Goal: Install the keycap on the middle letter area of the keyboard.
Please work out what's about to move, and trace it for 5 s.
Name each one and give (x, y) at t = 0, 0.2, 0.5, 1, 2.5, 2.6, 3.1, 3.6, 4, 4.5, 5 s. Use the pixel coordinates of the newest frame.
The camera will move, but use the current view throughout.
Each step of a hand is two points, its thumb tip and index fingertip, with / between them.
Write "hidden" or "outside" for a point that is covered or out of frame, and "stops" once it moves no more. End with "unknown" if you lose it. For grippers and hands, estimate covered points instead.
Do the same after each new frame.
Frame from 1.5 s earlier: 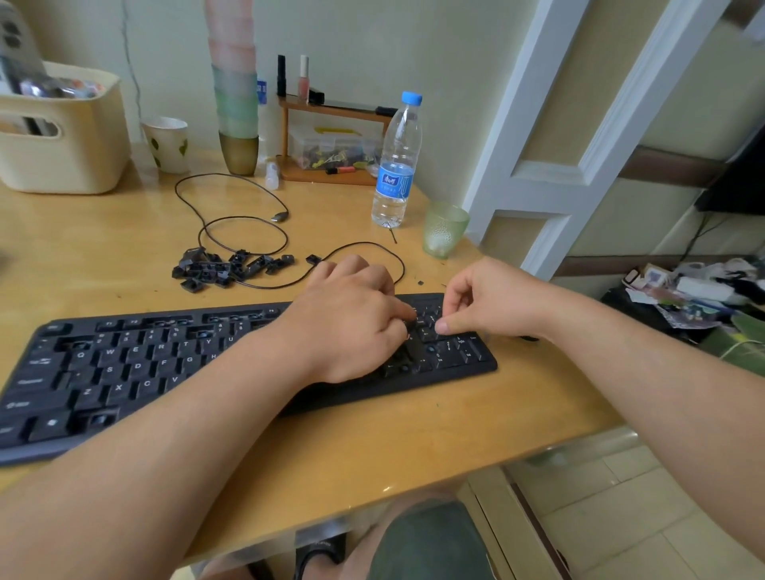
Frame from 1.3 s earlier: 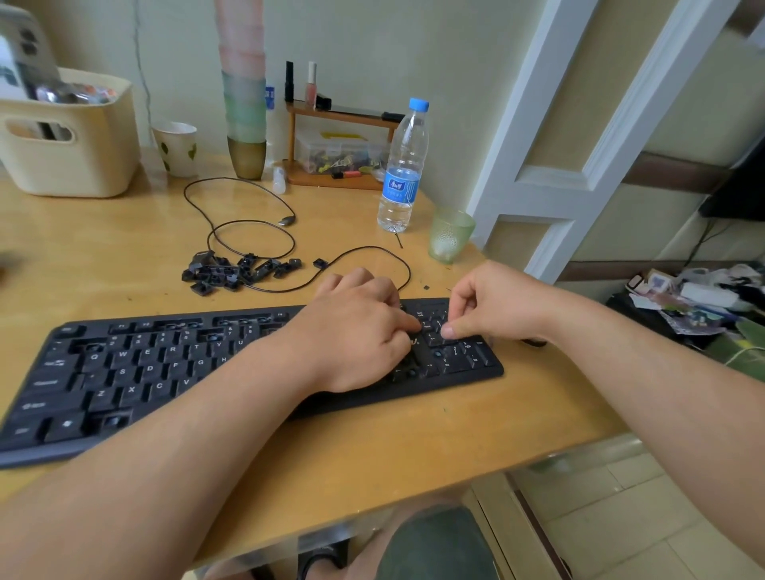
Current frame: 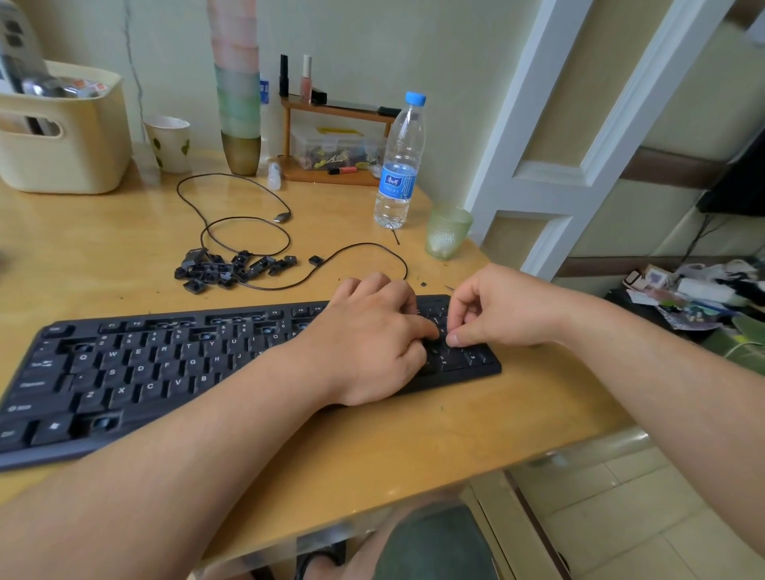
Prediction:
small black keycap: hidden hidden hidden (266, 259) (313, 231) (313, 235) (311, 243) (334, 262) (335, 305) (336, 306) (347, 307)
left hand: (424, 336)/(440, 327) (422, 335)/(439, 326) (408, 328)/(424, 323) (245, 259)/(257, 264) (313, 242)/(316, 227) (313, 244)/(316, 230) (316, 254)/(306, 244) (329, 273)/(328, 264) (314, 291)/(326, 295) stops
right hand: (446, 344)/(453, 337) (447, 340)/(455, 333) (423, 318)/(432, 312) (270, 267)/(279, 265) (324, 241)/(315, 227) (320, 245)/(315, 230) (319, 252)/(313, 248) (337, 265)/(335, 261) (350, 311)/(351, 305) (351, 309)/(353, 302) (353, 297)/(357, 291)

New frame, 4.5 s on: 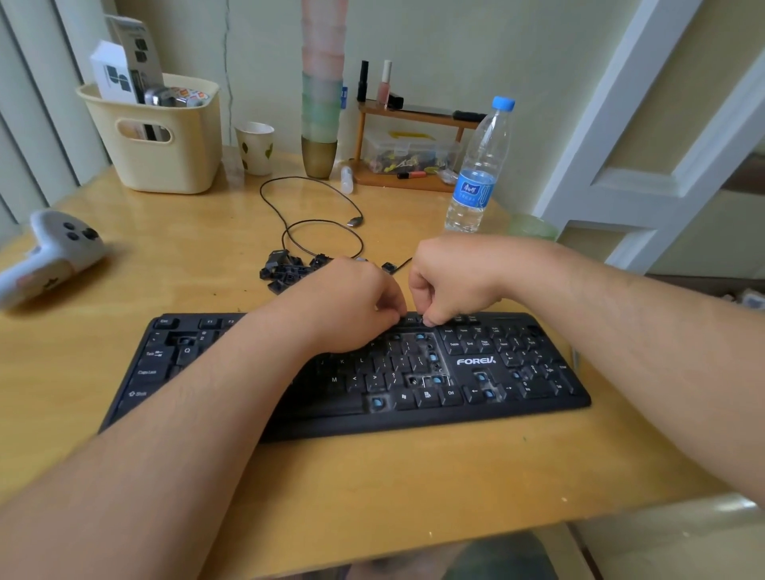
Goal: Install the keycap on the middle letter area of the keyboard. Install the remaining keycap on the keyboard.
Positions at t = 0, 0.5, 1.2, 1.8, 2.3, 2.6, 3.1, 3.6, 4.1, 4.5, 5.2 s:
black Alt keycap: hidden hidden hidden (265, 269) (276, 246) (286, 255) (288, 262) (288, 268) (268, 298) (243, 336) (191, 415)
left hand: (396, 308)/(407, 310) (393, 304)/(404, 308) (280, 242)/(301, 248) (238, 268)/(258, 265) (273, 263)/(271, 229) (289, 273)/(283, 244) (293, 282)/(275, 256) (279, 273)/(277, 260) (240, 273)/(266, 262) (239, 271)/(260, 254) (249, 287)/(264, 271)
right hand: (428, 322)/(432, 316) (430, 310)/(435, 304) (375, 266)/(360, 269) (258, 291)/(279, 286) (283, 238)/(276, 252) (299, 261)/(291, 245) (302, 264)/(281, 247) (289, 285)/(281, 265) (260, 308)/(268, 297) (194, 420)/(196, 403) (199, 406)/(202, 405)

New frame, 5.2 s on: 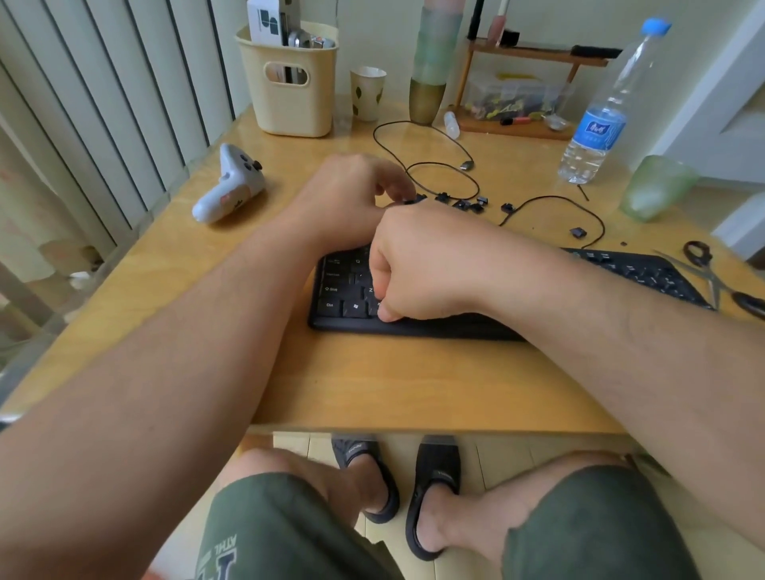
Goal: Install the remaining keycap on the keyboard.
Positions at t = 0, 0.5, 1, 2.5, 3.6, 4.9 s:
small black square keycap: hidden hidden hidden (404, 195) (446, 184) (368, 233)
left hand: (403, 212)/(413, 198) (410, 210)/(420, 200) (394, 207)/(415, 192) (375, 207)/(392, 199) (439, 197)/(434, 204) (360, 208)/(370, 212)
right hand: (382, 301)/(384, 301) (383, 294)/(382, 304) (371, 297)/(382, 289) (405, 208)/(400, 193) (451, 191)/(443, 165) (362, 241)/(369, 233)

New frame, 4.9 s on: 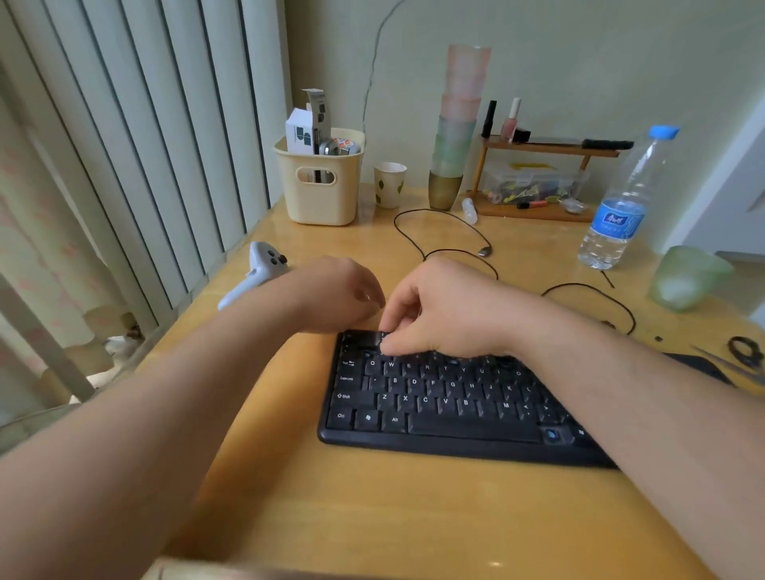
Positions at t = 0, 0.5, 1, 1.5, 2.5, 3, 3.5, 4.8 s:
small black square keycap: (382, 338) (380, 340) hidden hidden hidden (372, 298) (368, 306) (364, 309)
left hand: (377, 305)/(386, 308) (339, 322)/(354, 323) (339, 324)/(358, 324) (365, 321)/(368, 331) (258, 307)/(302, 297) (368, 318)/(362, 297) (371, 319)/(364, 305) (357, 305)/(354, 289)
right hand: (377, 347)/(384, 338) (382, 332)/(376, 336) (375, 369)/(359, 358) (362, 326)/(368, 330) (297, 368)/(286, 371) (377, 297)/(374, 289) (378, 303)/(372, 297) (363, 312)/(351, 301)

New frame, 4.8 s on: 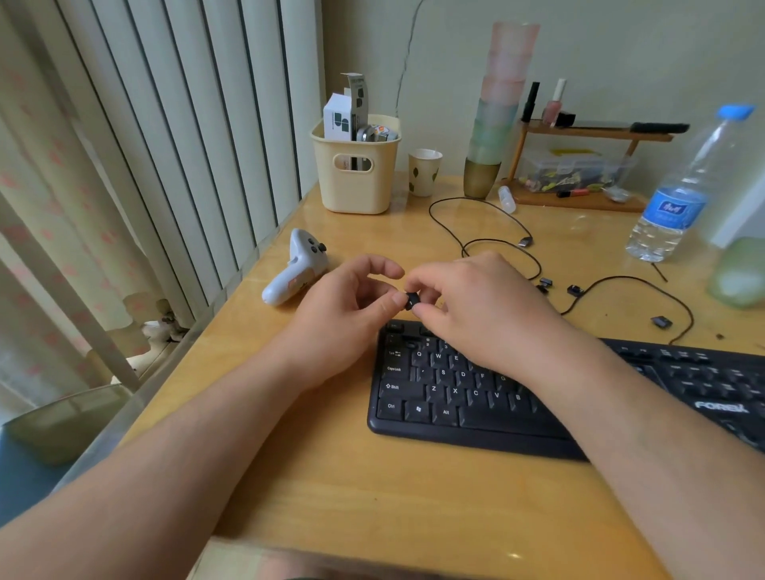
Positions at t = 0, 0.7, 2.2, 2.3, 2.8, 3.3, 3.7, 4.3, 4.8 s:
small black square keycap: (411, 299) (414, 345) (414, 344) (414, 344) (414, 344) (414, 344) (414, 344) hidden hidden
large black Enter keycap: (466, 280) (466, 280) (466, 280) (466, 280) (466, 280) (463, 270) (461, 263) (539, 293) (658, 325)
left hand: (405, 295)/(401, 278) (387, 311)/(399, 300) (408, 327)/(408, 307) (411, 329)/(408, 308) (423, 294)/(422, 306) (431, 271)/(439, 269) (449, 253)/(452, 252) (524, 275)/(514, 292) (637, 306)/(624, 324)
right hand: (411, 302)/(398, 290) (407, 354)/(416, 343) (418, 311)/(429, 303) (443, 279)/(456, 274) (480, 285)/(473, 283) (449, 277)/(449, 275) (464, 253)/(461, 240) (536, 288)/(535, 272) (646, 346)/(632, 312)

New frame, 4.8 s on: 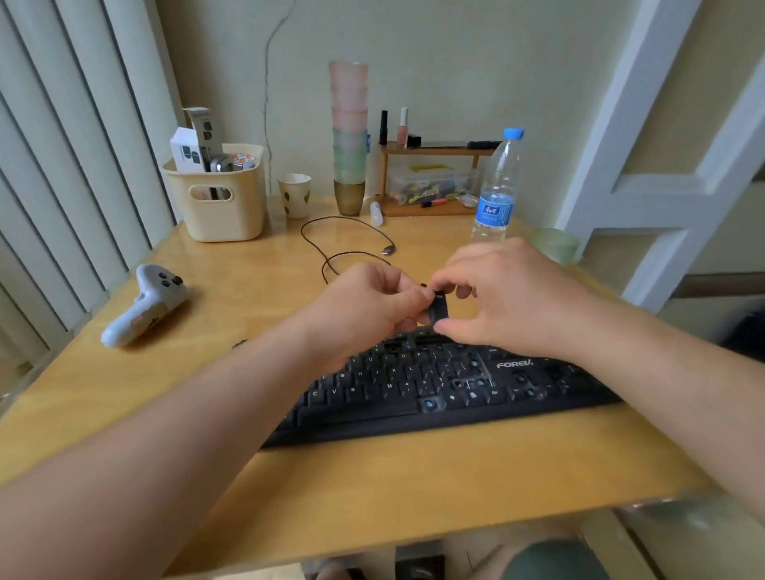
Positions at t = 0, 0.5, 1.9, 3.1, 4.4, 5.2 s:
large black Enter keycap: (438, 307) (481, 328) (486, 352) (472, 361) (477, 364) hidden
left hand: (431, 294)/(423, 311) (451, 297)/(445, 316) (434, 317)/(442, 320) (426, 322)/(435, 323) (404, 310)/(404, 312) (310, 295)/(324, 280)
right hand: (433, 326)/(425, 300) (483, 342)/(466, 312) (480, 369)/(454, 343) (475, 374)/(453, 349) (416, 328)/(418, 321) (348, 299)/(333, 296)

